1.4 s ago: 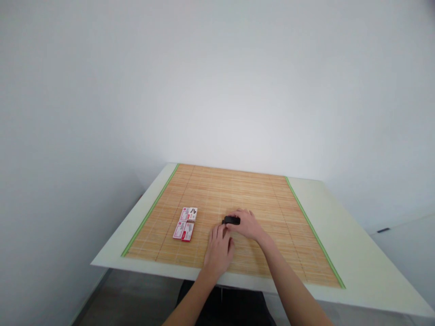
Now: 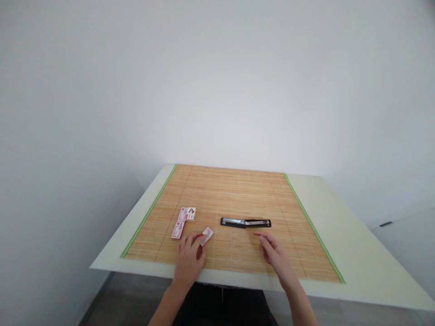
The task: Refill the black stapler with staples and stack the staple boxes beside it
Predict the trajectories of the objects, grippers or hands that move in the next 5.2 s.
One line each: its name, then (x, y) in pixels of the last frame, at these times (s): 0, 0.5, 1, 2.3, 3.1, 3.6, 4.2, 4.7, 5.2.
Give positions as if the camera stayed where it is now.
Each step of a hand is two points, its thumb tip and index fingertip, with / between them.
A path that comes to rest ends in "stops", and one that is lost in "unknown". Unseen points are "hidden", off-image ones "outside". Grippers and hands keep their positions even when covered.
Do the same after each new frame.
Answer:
black stapler: (245, 223) (245, 223) (245, 223) (245, 223) (245, 223) (246, 223) (248, 233) stops
red and white staple box: (206, 236) (239, 246) (238, 245) (236, 244) (242, 243) (240, 246) stops
strip of metal staples: hidden hidden hidden (240, 238) (239, 239) (239, 239) (233, 233) (235, 234) hidden
left hand: (201, 247)/(207, 235) (234, 253)/(239, 233) (232, 251)/(233, 241) (230, 249)/(233, 240) (239, 252)/(239, 238) (228, 229)/(227, 220) (230, 241)/(229, 232) stops
right hand: (262, 238)/(256, 235) (253, 245)/(249, 256) (245, 252)/(241, 239) (247, 241)/(246, 241) (248, 250)/(244, 242) (241, 244)/(238, 241) (239, 235)/(237, 235) (243, 232)/(242, 237) (265, 230)/(263, 225)

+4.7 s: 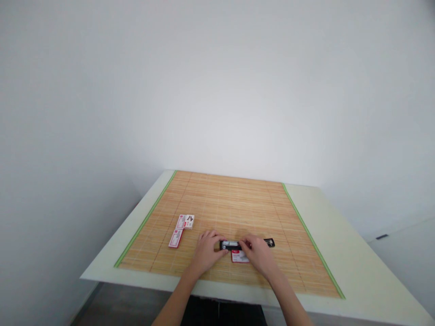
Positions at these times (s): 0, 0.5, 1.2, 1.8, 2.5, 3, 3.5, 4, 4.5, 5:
black stapler: (245, 244) (246, 244) (228, 242) (239, 240) (251, 237) (244, 241) stops
red and white staple box: (240, 256) (240, 256) (240, 256) (240, 256) (228, 243) (232, 247) stops
red-bordered staple box: (181, 222) (181, 222) (181, 222) (181, 222) (181, 222) (181, 222) (181, 222) (181, 222) (181, 222) (192, 216)
left hand: (228, 251)/(227, 242) (227, 251)/(227, 241) (228, 251)/(227, 241) (227, 247)/(227, 238) (236, 248)/(231, 240) (234, 259)/(235, 239) (238, 262)/(239, 240) (236, 263)/(232, 229) (182, 228)/(176, 216) (196, 224)/(191, 211)
right hand: (241, 242)/(240, 248) (263, 241)/(262, 235) (231, 245)/(231, 242) (248, 244)/(242, 238) (253, 242)/(253, 241) (249, 246)/(246, 246) (245, 247)/(243, 246) (249, 246)/(244, 244) stops

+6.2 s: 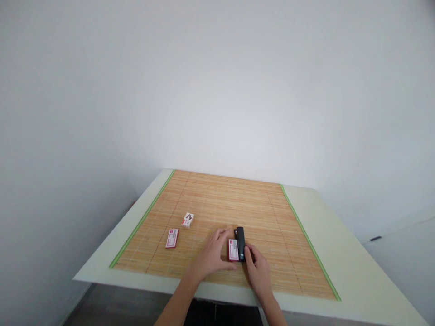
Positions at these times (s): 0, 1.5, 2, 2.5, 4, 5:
black stapler: (241, 244) (241, 244) (241, 244) (241, 244) (242, 243) (285, 241)
red-bordered staple box: (172, 238) (233, 249) (232, 248) (232, 248) (234, 249) (279, 246)
small white staple box with picture: (188, 220) (188, 220) (197, 221) (228, 228) (233, 231) (272, 230)
left hand: (235, 268)/(233, 231) (234, 250)/(231, 229) (196, 219)/(195, 221) (229, 227)/(228, 233) (233, 243)/(238, 235) (277, 252)/(280, 239)
right hand: (248, 248)/(243, 245) (247, 249)/(244, 242) (240, 264)/(247, 242) (240, 262)/(244, 242) (238, 263)/(243, 242) (285, 259)/(283, 243)

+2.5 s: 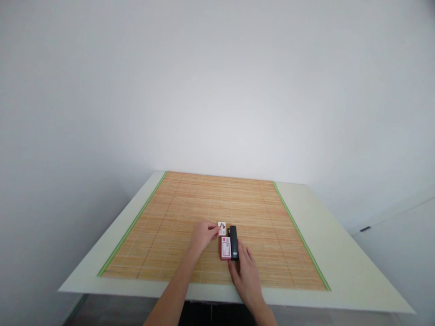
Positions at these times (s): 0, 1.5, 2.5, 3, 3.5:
black stapler: (233, 243) (235, 242) (277, 238) stops
red-bordered staple box: (225, 247) (227, 249) (272, 242) stops
small white staple box with picture: (222, 228) (226, 231) (265, 228) stops
left hand: (222, 227)/(221, 233) (226, 242)/(230, 235) (270, 248)/(273, 236) (267, 247)/(267, 231) (267, 247)/(266, 231)
right hand: (234, 261)/(237, 241) (232, 262)/(236, 241) (278, 255)/(276, 239) stops

